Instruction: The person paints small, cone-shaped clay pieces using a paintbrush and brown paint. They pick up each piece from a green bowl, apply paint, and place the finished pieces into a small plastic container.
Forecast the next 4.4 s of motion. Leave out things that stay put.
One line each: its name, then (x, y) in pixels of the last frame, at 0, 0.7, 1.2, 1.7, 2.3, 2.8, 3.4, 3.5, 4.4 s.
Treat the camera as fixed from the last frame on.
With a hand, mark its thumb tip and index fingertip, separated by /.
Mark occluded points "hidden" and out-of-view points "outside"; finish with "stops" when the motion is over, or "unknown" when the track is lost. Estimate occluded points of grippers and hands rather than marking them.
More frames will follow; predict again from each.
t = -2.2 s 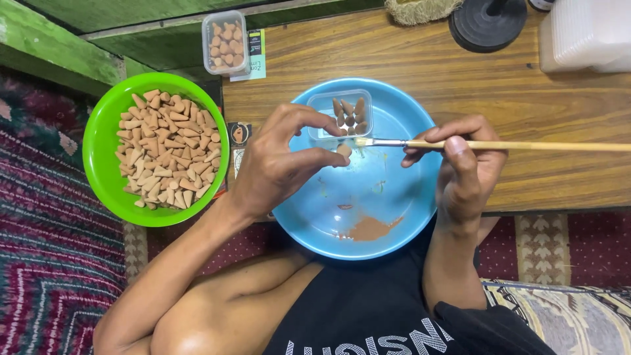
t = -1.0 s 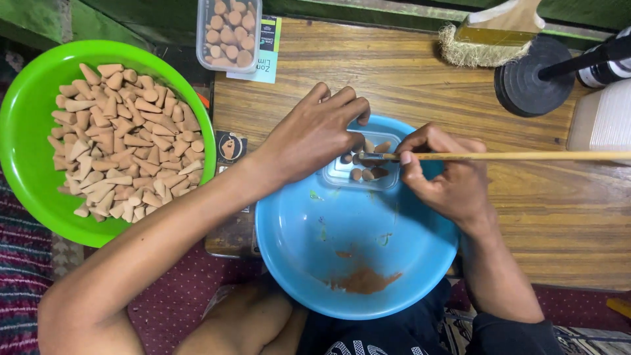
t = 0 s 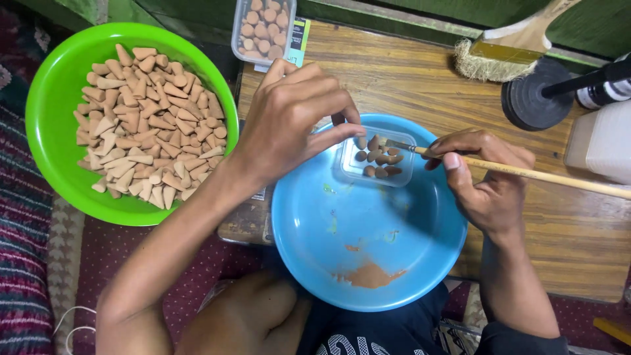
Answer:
long wooden paintbrush: (509, 170) (315, 147) (197, 79) (285, 92) (604, 324) outside outside outside outside
small brown clay cone: hidden hidden hidden (168, 146) (444, 224) (448, 237) (440, 242) (444, 244) (436, 241)
left hand: (367, 135)/(350, 119) (192, 164)/(188, 149) (135, 167)/(125, 145) (170, 152)/(163, 145) (446, 229)/(445, 208) (447, 249)/(454, 220) (441, 246)/(459, 221) (441, 247)/(463, 223) (437, 251)/(452, 224)
right hand: (448, 150)/(435, 152) (246, 165)/(249, 158) (129, 143)/(128, 143) (168, 136)/(178, 135) (548, 278)/(531, 255) (539, 304)/(516, 278) (545, 315)/(520, 280) (535, 312)/(512, 278) (531, 317)/(507, 287)

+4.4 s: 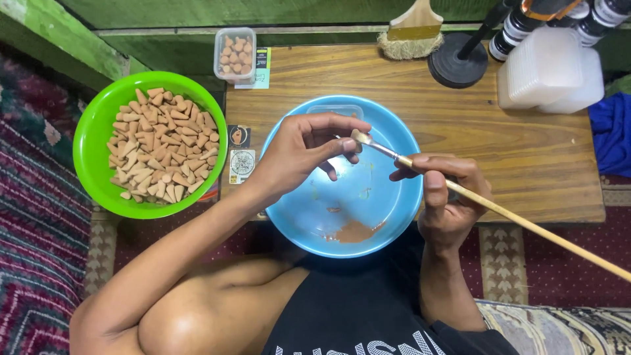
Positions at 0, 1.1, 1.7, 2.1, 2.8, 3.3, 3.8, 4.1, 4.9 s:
long wooden paintbrush: (493, 206) (501, 207) (492, 207) (498, 202) (501, 212) (487, 198) (466, 196) (471, 203) (471, 201)
small brown clay cone: (356, 141) (362, 138) (355, 138) (351, 133) (357, 135) (342, 147) (331, 150) (337, 155) (337, 158)
left hand: (356, 145)/(366, 128) (359, 140)/(370, 124) (354, 142)/(361, 124) (346, 134)/(361, 118) (357, 142)/(366, 119) (343, 154)/(347, 137) (329, 155)/(340, 141) (336, 162)/(343, 145) (339, 166)/(345, 148)
right hand: (426, 169)/(416, 164) (437, 170)/(424, 163) (431, 171)/(424, 163) (428, 168)/(421, 164) (434, 175)/(424, 164) (417, 172)/(407, 171) (388, 168)/(378, 167) (398, 173)/(388, 171) (409, 180)/(395, 177)

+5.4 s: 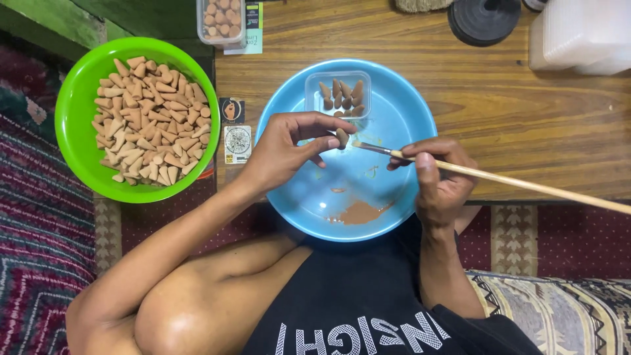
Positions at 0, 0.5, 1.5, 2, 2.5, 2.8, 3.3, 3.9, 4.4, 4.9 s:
small brown clay cone: (342, 138) (356, 134) (343, 132) (350, 128) (344, 129) (339, 128) (344, 130) (345, 125) (341, 127) (344, 130)
left hand: (342, 142)/(351, 125) (359, 142)/(365, 121) (344, 137)/(357, 117) (348, 133)/(359, 114) (340, 134)/(351, 115) (341, 135)/(349, 108) (347, 137)/(357, 117) (342, 131)/(356, 111) stops

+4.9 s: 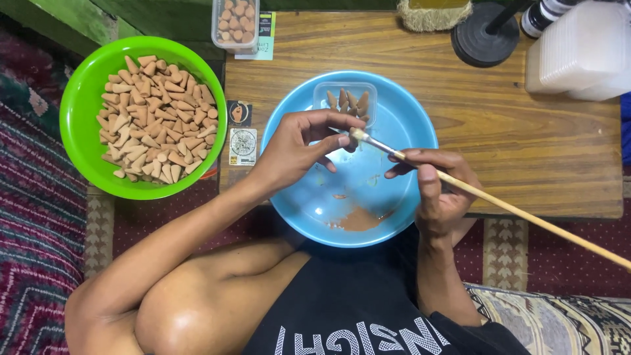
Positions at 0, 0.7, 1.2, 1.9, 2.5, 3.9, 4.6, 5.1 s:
long wooden paintbrush: (492, 199) (493, 195) (492, 201) (491, 197) (490, 192) (491, 183) (487, 169) (485, 176)
small brown clay cone: (353, 138) (352, 139) (350, 140) (340, 147) (340, 150) (359, 143) (347, 134) (348, 138)
left hand: (351, 141)/(362, 123) (354, 142)/(359, 127) (354, 152)/(349, 132) (345, 136)/(340, 131) (347, 133)/(337, 142) (356, 163)/(355, 138) (347, 143)/(353, 120) (350, 146)/(352, 127)
right hand: (422, 164)/(407, 156) (419, 162)/(404, 163) (419, 166)/(403, 161) (419, 172)/(405, 167) (423, 172)/(408, 165) (435, 163)/(414, 156) (415, 154)/(397, 157) (416, 151)/(396, 150)

